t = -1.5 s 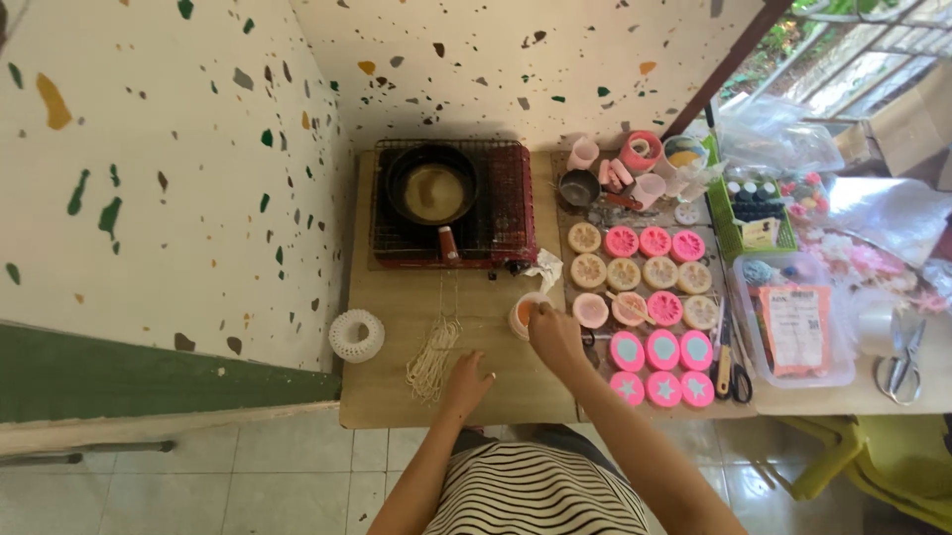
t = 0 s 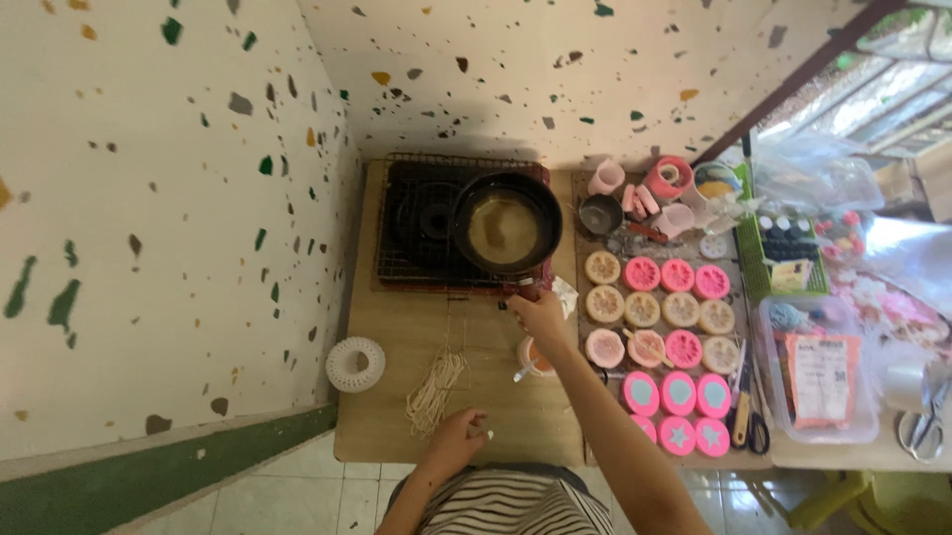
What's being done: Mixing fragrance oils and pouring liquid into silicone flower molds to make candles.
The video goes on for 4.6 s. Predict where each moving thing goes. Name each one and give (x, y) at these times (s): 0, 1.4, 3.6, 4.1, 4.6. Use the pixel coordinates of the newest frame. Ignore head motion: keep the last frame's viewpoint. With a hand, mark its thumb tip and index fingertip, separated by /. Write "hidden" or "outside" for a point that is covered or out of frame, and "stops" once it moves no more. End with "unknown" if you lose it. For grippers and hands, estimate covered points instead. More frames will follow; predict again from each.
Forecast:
black saucepan with brown handle: (506, 224) (600, 307) (442, 209) (475, 185) (475, 185)
right hand: (512, 300)/(517, 308) (594, 377)/(593, 381) (449, 279)/(454, 283) (478, 279)/(491, 278) (739, 218)/(760, 214)

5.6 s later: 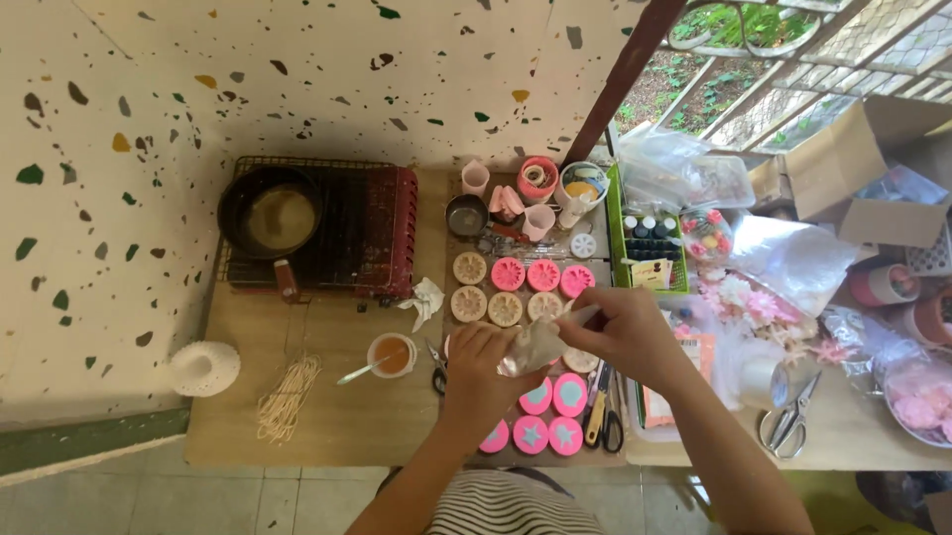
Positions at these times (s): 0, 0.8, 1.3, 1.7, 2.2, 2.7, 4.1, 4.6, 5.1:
clear fragrance oil bottle: (535, 346) (445, 384) (426, 380) (387, 364) (323, 369) (282, 372) (323, 366) (343, 354) (348, 353)
small clear bottle cap: (582, 315) (479, 368) (539, 338) (536, 393) (545, 384) (545, 384) hidden hidden hidden
clear plastic pipette: hidden hidden hidden hidden hidden hidden (433, 338) (407, 328) (377, 345)
left hand: (544, 374)/(520, 333) (453, 412)/(435, 369) (439, 411)/(413, 371) (404, 387)/(375, 363) (346, 383)/(323, 369) (313, 389)/(284, 389) (340, 381)/(309, 357) (354, 375)/(324, 342) (354, 376)/(331, 339)
right hand: (563, 325)/(576, 324) (496, 359)/(495, 351) (547, 343)/(552, 329) (540, 399)/(544, 389) (649, 300)/(645, 306) (668, 247)/(678, 244) (458, 345)/(454, 332) (446, 321)/(440, 315) (398, 340)/(393, 333)

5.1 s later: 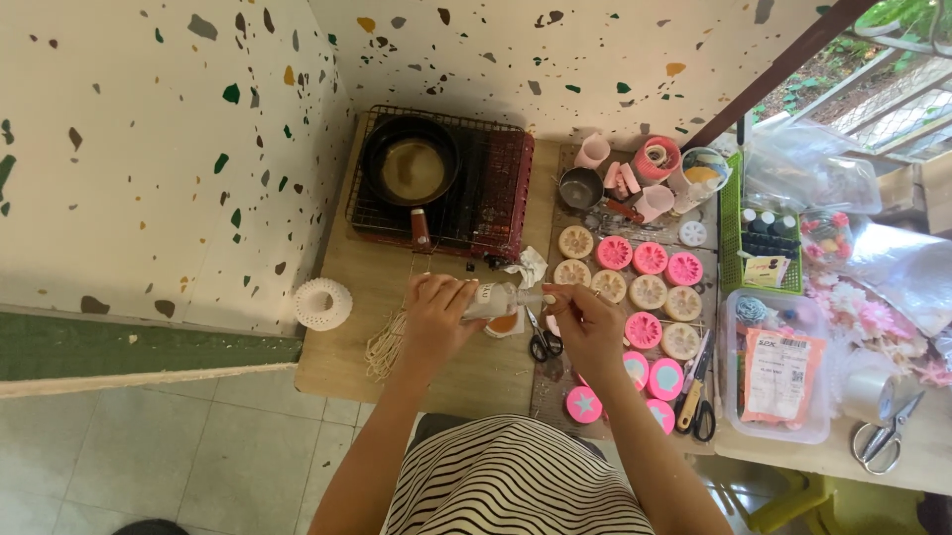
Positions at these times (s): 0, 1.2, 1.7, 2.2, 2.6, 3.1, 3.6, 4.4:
clear plastic pipette: (533, 297) (552, 290) (548, 290) (526, 295) (521, 295) (535, 294) (549, 293) (551, 293)
right hand: (556, 295)/(550, 288) (594, 284)/(584, 281) (593, 285)/(585, 282) (547, 288)/(541, 284) (537, 291)/(533, 285) (561, 291)/(555, 280) (591, 298)/(589, 294) (592, 301)/(596, 297)

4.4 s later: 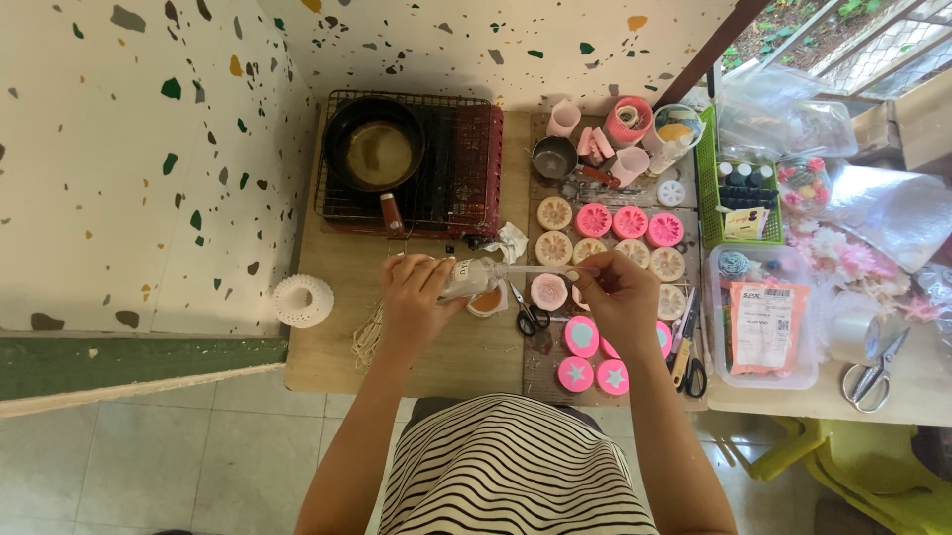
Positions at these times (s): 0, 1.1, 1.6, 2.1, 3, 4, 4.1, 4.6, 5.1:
clear fragrance oil bottle: (467, 278) (463, 275) (463, 274) (469, 277) (475, 281) (641, 343) (679, 351) (809, 405) (867, 376)
clear plastic pipette: (535, 269) (545, 265) (548, 265) (558, 270) (535, 272) (754, 384) (837, 414) outside outside
left hand: (468, 300)/(452, 263) (463, 298)/(448, 258) (465, 299)/(448, 257) (468, 300)/(453, 260) (472, 303)/(461, 265) (635, 360)/(647, 317) (671, 369)/(688, 331) (804, 422)/(816, 389) (863, 394)/(878, 364)
right hand: (577, 273)/(581, 269) (599, 264)/(593, 264) (601, 268)/(595, 263) (616, 267)/(616, 267) (571, 274)/(577, 269) (791, 410)/(800, 411) (855, 439)/(855, 445) outside (935, 511)/(925, 505)

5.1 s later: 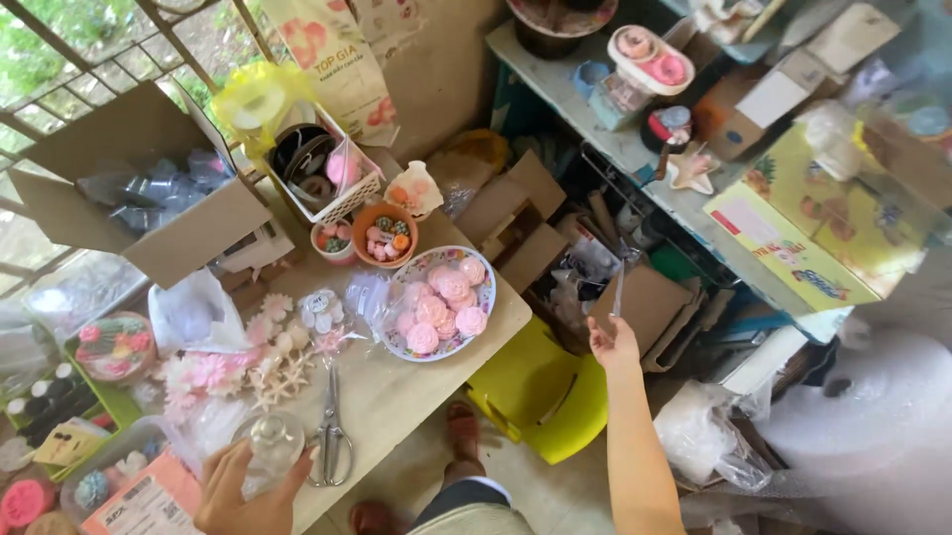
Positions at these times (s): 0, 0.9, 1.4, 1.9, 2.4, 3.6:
clear fragrance oil bottle: (271, 450) outside outside outside outside outside
clear plastic pipette: hidden hidden (180, 250) (107, 304) outside outside
left hand: (302, 452)/(261, 437) outside outside outside outside outside
right hand: (614, 317)/(609, 317) (283, 281)/(287, 286) (176, 251)/(183, 241) (117, 267)/(127, 275) outside outside

